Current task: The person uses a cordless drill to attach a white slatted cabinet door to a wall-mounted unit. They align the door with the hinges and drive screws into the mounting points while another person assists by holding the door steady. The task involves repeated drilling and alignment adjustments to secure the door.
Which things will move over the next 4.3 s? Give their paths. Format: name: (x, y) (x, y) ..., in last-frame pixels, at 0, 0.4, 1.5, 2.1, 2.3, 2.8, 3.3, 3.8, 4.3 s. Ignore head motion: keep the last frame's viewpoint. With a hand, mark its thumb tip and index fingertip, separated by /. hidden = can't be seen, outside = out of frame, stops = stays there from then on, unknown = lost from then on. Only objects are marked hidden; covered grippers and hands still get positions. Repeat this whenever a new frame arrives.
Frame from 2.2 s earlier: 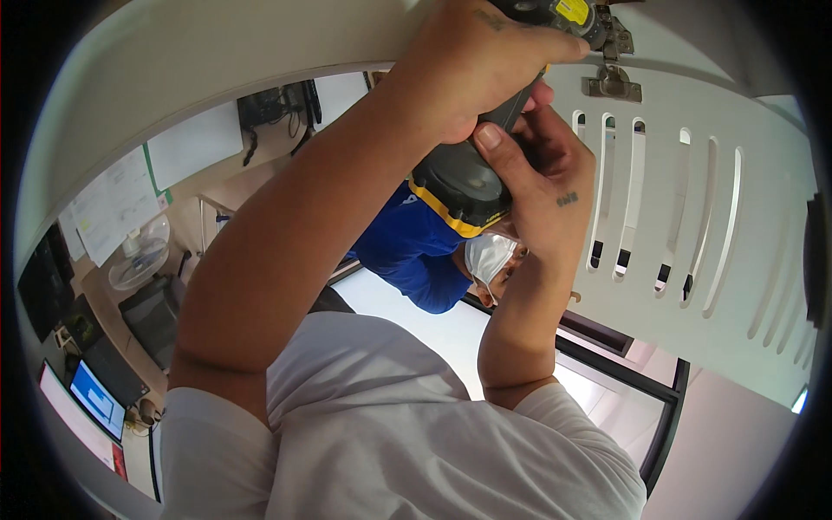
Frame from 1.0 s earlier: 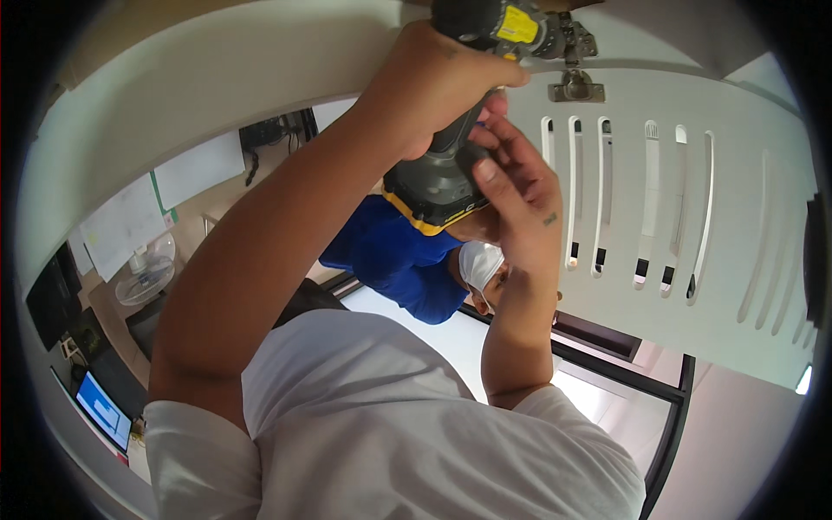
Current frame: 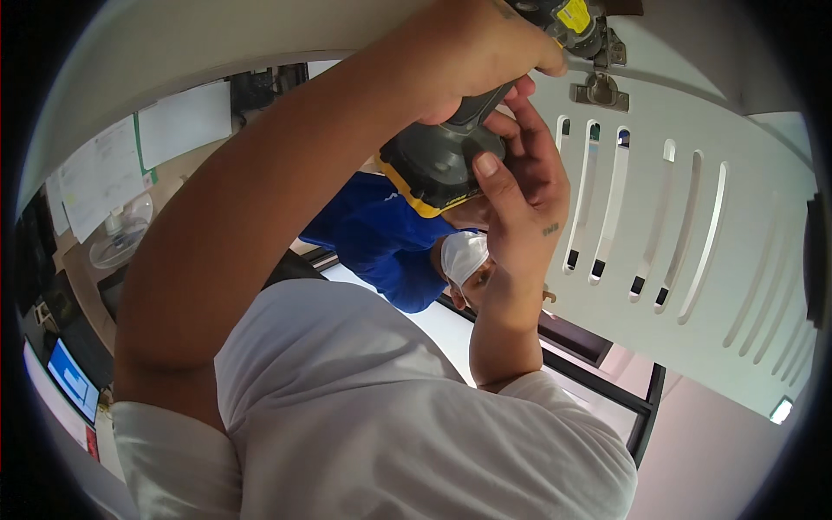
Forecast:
black and yellow cordless drill: (487, 91) (485, 88) (443, 42) (570, 55) (563, 43) (532, 50) (532, 62) (524, 49) (537, 48)
left hand: (564, 58)/(552, 57) (566, 55)/(568, 54) (537, 27)/(509, 10) (648, 83)/(623, 57) (640, 63)/(612, 50) (634, 76)/(602, 55) (616, 79)/(595, 57) (591, 65)/(574, 47) (597, 69)/(582, 50)
right hand: (476, 153)/(509, 90) (579, 103)/(551, 71) (578, 47)/(588, 40) (560, 34)/(543, 44) (506, 33)/(512, 44) (545, 93)/(501, 83) (525, 104)/(508, 93) (522, 96)/(505, 82) (565, 83)/(548, 62)

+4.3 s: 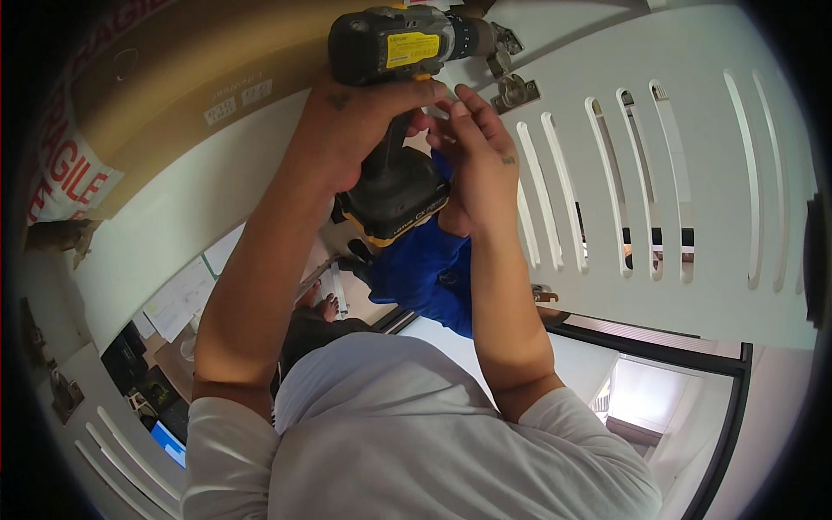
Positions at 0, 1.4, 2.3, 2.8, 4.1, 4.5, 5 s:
black and yellow cordless drill: (394, 110) (272, 176) (208, 238) (115, 190) (271, 227) (291, 251) (323, 256)
left hand: (441, 93)/(434, 81) (300, 172)/(305, 135) (249, 265)/(210, 197) (176, 245)/(134, 127) (317, 304)/(279, 182) (325, 307)/(304, 205) (343, 300)/(333, 222)
right hand: (459, 106)/(453, 92) (499, 32)/(503, 28) (389, 101)/(397, 89) (398, 313)/(410, 281) (692, 402)/(721, 374) (470, 87)/(493, 65) (509, 21)/(529, 19)

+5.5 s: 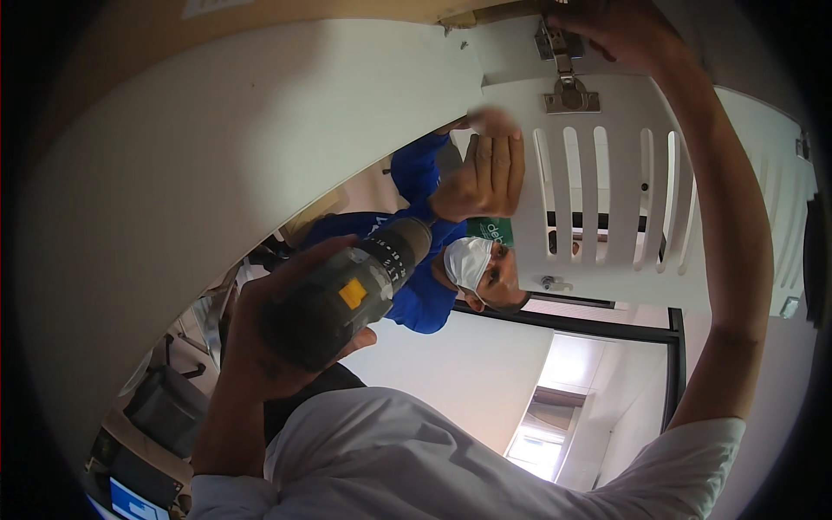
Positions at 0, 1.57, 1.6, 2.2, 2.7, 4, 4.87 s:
black and yellow cordless drill: (345, 292) (518, 165) (520, 162) (552, 131) (556, 128) (550, 205) (307, 317)
white slatted cabinet door: (670, 201) (673, 193) (671, 194) (677, 211) (678, 206) (682, 220) (579, 199)
left hand: (372, 346)/(348, 244) (553, 226)/(523, 102) (560, 217)/(525, 96) (589, 168)/(555, 64) (594, 152)/(573, 87) (554, 256)/(549, 128) (333, 364)/(318, 283)
right hand: (572, 37)/(599, 34) (639, 307)/(626, 259) (629, 299)/(614, 251) (612, 279)/(600, 248) (613, 285)/(596, 256) (612, 301)/(595, 264) (603, 299)/(595, 268)

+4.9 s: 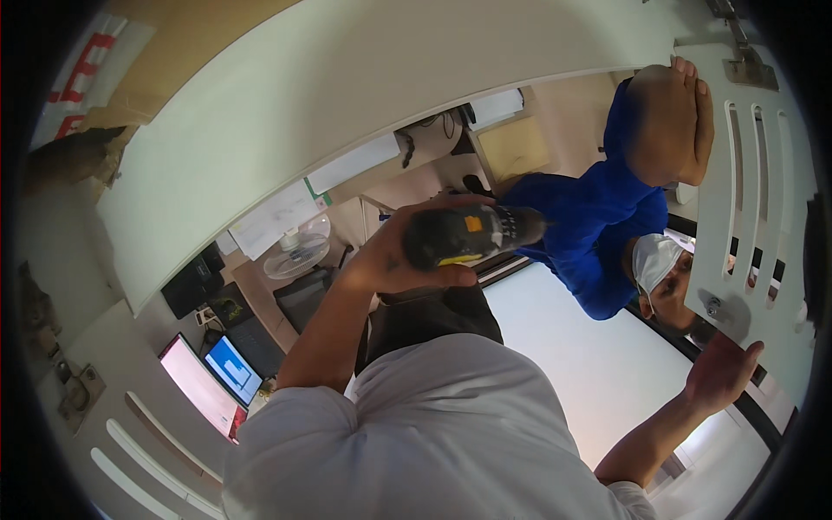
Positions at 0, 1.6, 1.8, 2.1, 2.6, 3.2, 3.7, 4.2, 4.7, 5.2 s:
black and yellow cordless drill: (465, 234) (440, 148) (441, 147) (436, 142) (436, 133) hidden hidden hidden hidden hidden
left hand: (473, 292)/(488, 204) (449, 152)/(445, 150) (449, 154)/(445, 148) (445, 145)/(442, 135) (438, 139)/(430, 114) (715, 60)/outside (738, 86)/(711, 16) (751, 124)/(730, 51) (757, 125)/(729, 47) (741, 110)/(717, 47)

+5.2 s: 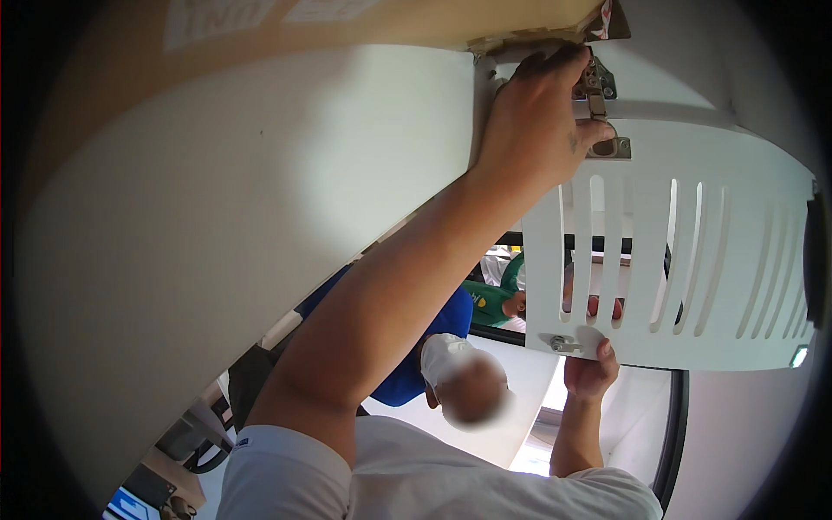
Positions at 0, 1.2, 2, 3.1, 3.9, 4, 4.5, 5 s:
white slatted cabinet door: (702, 256) (708, 249) (710, 247) (711, 245) (710, 250) (711, 250) (712, 247) (717, 243)
left hand: (602, 132)/(584, 62) (602, 127)/(578, 46) (607, 123)/(583, 40) (606, 128)/(583, 44) (608, 130)/(584, 48) (609, 129)/(584, 48) (609, 128)/(581, 46) (611, 119)/(588, 38)

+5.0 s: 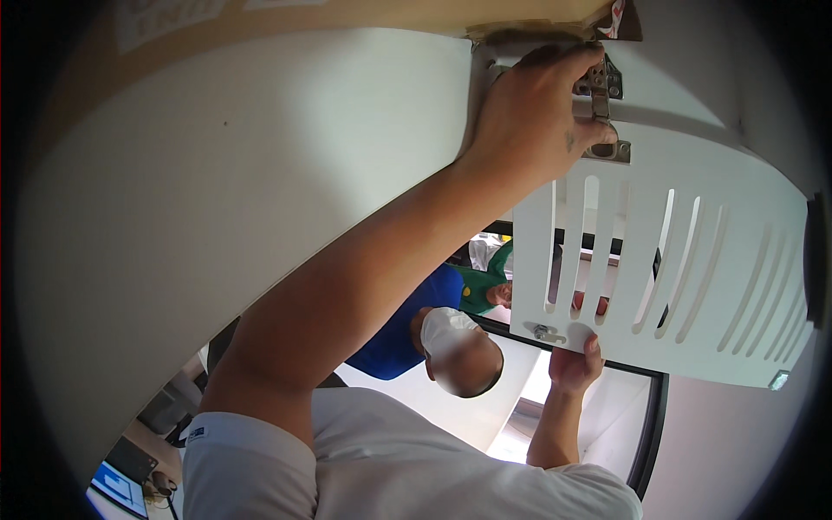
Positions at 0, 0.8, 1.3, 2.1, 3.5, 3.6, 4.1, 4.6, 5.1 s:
white slatted cabinet door: (697, 264) (688, 260) (682, 260) (604, 222) (733, 301) (749, 242) (645, 266) (612, 277) (624, 269)
left hand: (607, 139)/(594, 63) (607, 154)/(598, 93) (611, 138)/(602, 79) (551, 123)/(554, 65) unknown
right hand: (595, 343)/(602, 304) (589, 361)/(597, 325) (589, 359)/(600, 319) (541, 347)/(563, 323) (535, 363)/(583, 325) (538, 352)/(575, 317) (546, 347)/(552, 324) (556, 445)/(593, 429) (576, 357)/(615, 329)

